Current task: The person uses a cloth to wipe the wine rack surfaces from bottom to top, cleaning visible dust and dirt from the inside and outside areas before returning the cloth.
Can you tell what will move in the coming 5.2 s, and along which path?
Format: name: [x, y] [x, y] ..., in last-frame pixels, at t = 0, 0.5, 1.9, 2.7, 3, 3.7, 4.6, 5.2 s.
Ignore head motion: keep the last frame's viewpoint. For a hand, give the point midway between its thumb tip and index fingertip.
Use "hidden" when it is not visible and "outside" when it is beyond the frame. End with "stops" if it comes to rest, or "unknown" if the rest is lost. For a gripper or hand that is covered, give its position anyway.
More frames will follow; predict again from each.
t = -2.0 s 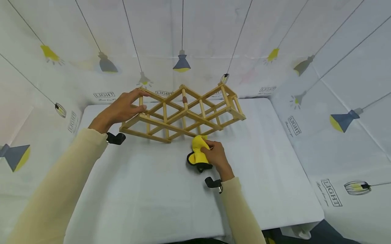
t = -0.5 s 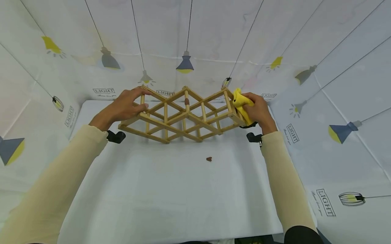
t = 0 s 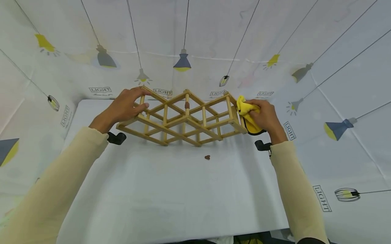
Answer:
yellow cloth with black edging: [248, 115] [248, 116] [244, 108] [243, 119] [255, 130] [253, 124] [243, 102] [246, 112]
right hand: [251, 106] [252, 110] [248, 102] [248, 116] [259, 123] [258, 116] [245, 94] [247, 100]

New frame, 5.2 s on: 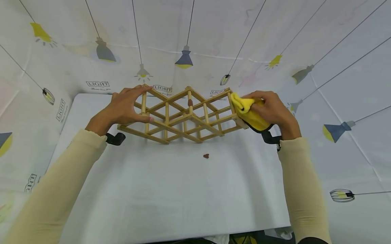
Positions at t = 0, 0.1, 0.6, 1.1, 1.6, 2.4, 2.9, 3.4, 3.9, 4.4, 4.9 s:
yellow cloth with black edging: [248, 112] [248, 99] [243, 101] [234, 91] [249, 107] [244, 116] [239, 116] [238, 100] [242, 95] [199, 96] [201, 98]
right hand: [250, 100] [250, 90] [247, 95] [240, 86] [254, 100] [240, 112] [239, 110] [244, 97] [247, 90] [205, 89] [208, 90]

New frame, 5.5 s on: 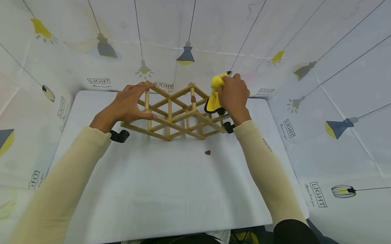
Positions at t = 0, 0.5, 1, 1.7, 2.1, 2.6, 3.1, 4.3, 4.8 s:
yellow cloth with black edging: [215, 94] [219, 89] [216, 95] [208, 108] [210, 107] [218, 107] [215, 124] [223, 124] [217, 129]
right hand: [225, 86] [230, 81] [222, 87] [213, 102] [215, 101] [223, 97] [222, 117] [239, 114] [230, 119]

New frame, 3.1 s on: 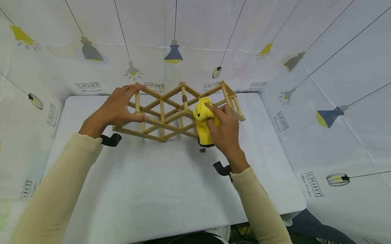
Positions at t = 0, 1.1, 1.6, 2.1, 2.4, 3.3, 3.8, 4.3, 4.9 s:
yellow cloth with black edging: [205, 121] [213, 121] [208, 126] [203, 123] [207, 117] [196, 98] [196, 104] [188, 95] [183, 89]
right hand: [211, 114] [228, 111] [220, 115] [212, 117] [214, 110] [198, 88] [198, 94] [192, 90] [192, 87]

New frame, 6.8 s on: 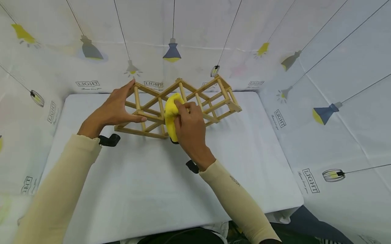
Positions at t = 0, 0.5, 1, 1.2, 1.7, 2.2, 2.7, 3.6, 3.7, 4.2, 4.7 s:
yellow cloth with black edging: [172, 117] [176, 114] [175, 117] [163, 128] [143, 116] [145, 122] [149, 121] [140, 88] [147, 93] [150, 95] [155, 98]
right hand: [181, 110] [184, 108] [183, 111] [174, 119] [155, 116] [157, 119] [159, 116] [150, 82] [154, 87] [156, 89] [159, 90]

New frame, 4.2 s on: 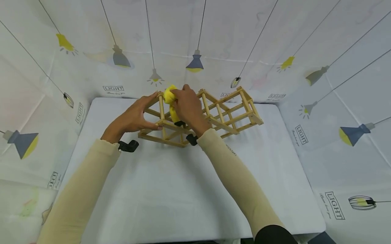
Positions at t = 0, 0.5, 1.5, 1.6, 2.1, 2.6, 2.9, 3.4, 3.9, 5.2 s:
yellow cloth with black edging: [172, 102] [176, 106] [177, 108] [180, 107] [180, 118] [177, 111] [180, 116] [176, 110] [165, 91] [152, 90]
left hand: [167, 110] [166, 110] [167, 110] [166, 110] [167, 111] [168, 111] [167, 111] [167, 111] [153, 118] [152, 117]
right hand: [177, 96] [181, 98] [189, 104] [188, 103] [185, 114] [187, 106] [187, 110] [184, 103] [176, 86] [161, 88]

